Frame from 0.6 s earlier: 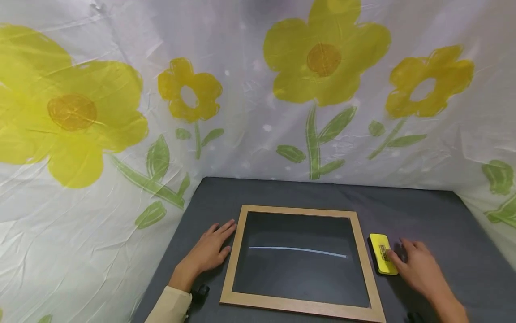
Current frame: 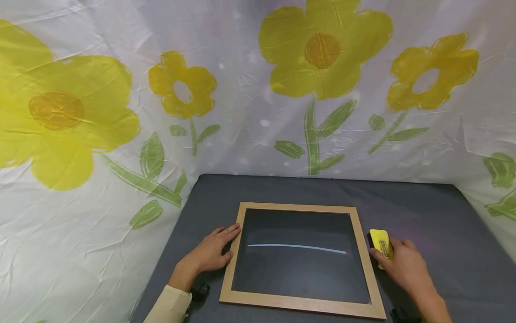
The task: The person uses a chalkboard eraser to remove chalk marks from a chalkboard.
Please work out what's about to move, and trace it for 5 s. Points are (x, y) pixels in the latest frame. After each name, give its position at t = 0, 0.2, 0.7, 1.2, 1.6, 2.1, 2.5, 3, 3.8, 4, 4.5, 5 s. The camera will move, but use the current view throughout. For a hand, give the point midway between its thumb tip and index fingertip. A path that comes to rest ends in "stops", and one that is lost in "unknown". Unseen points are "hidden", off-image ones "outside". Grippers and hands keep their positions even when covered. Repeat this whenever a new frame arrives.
yellow chalkboard eraser: (382, 249) (382, 248) (379, 242) (352, 245) (344, 248) (337, 247) (328, 247) (316, 246) (297, 245) (293, 245) (284, 245) (277, 244)
right hand: (377, 245) (377, 247) (372, 238) (346, 238) (339, 240) (329, 240) (322, 239) (309, 238) (291, 237) (286, 236) (277, 235) (270, 233)

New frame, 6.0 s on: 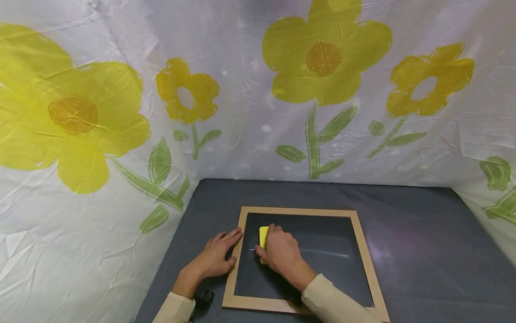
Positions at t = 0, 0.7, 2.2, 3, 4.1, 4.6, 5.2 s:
yellow chalkboard eraser: (267, 245) (259, 246) (259, 246) (266, 247) (282, 248) (292, 247) (303, 248)
right hand: (259, 236) (251, 237) (251, 238) (259, 240) (274, 240) (285, 239) (295, 240)

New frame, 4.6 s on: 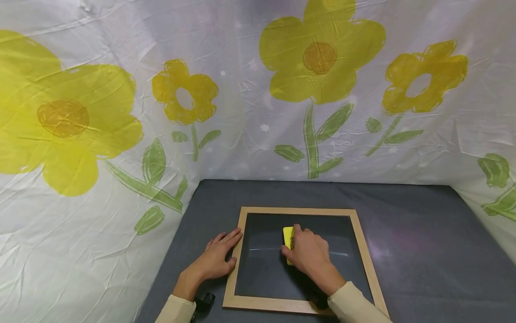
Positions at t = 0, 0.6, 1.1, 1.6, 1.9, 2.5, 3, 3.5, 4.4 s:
yellow chalkboard eraser: (292, 246) (302, 246) (308, 247) (315, 248) (318, 248) (328, 249) (334, 249) (340, 250) (351, 252)
right hand: (284, 238) (294, 239) (301, 239) (307, 240) (311, 241) (320, 241) (327, 242) (333, 242) (342, 244)

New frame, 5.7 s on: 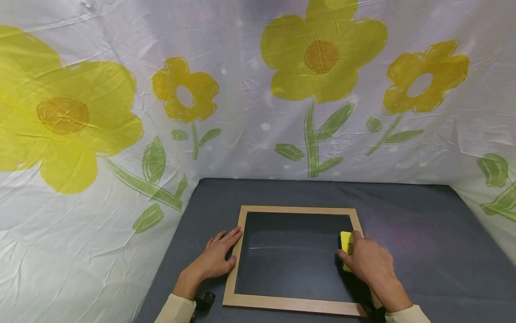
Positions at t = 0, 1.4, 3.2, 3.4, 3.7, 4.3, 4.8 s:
yellow chalkboard eraser: (349, 251) (337, 250) (321, 250) (320, 250) (319, 250) (313, 249) (308, 249)
right hand: (341, 244) (329, 243) (314, 244) (312, 244) (310, 244) (305, 244) (300, 243)

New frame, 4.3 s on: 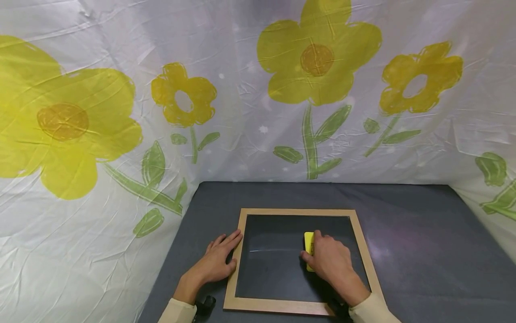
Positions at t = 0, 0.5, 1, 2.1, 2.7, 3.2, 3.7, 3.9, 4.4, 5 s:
yellow chalkboard eraser: (313, 251) (308, 251) (307, 251) (299, 251) (296, 252) (293, 251) (290, 251) (289, 251) (284, 251) (275, 251)
right hand: (305, 246) (300, 245) (299, 245) (291, 244) (288, 244) (286, 243) (283, 242) (281, 242) (276, 242) (267, 242)

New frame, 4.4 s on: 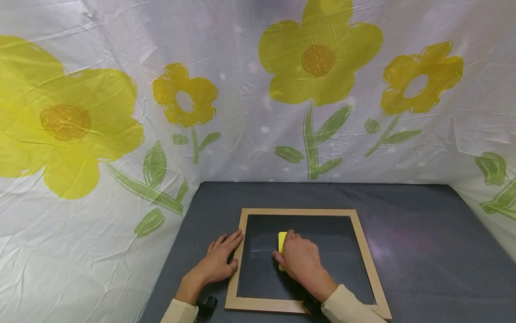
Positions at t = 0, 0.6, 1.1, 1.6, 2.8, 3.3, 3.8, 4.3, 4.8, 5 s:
yellow chalkboard eraser: (285, 251) (276, 251) (268, 249) (256, 250) (276, 248) (300, 249) (335, 251) (353, 254) stops
right hand: (278, 242) (268, 242) (260, 241) (249, 241) (268, 239) (292, 240) (326, 242) (348, 255) (347, 257) (343, 257)

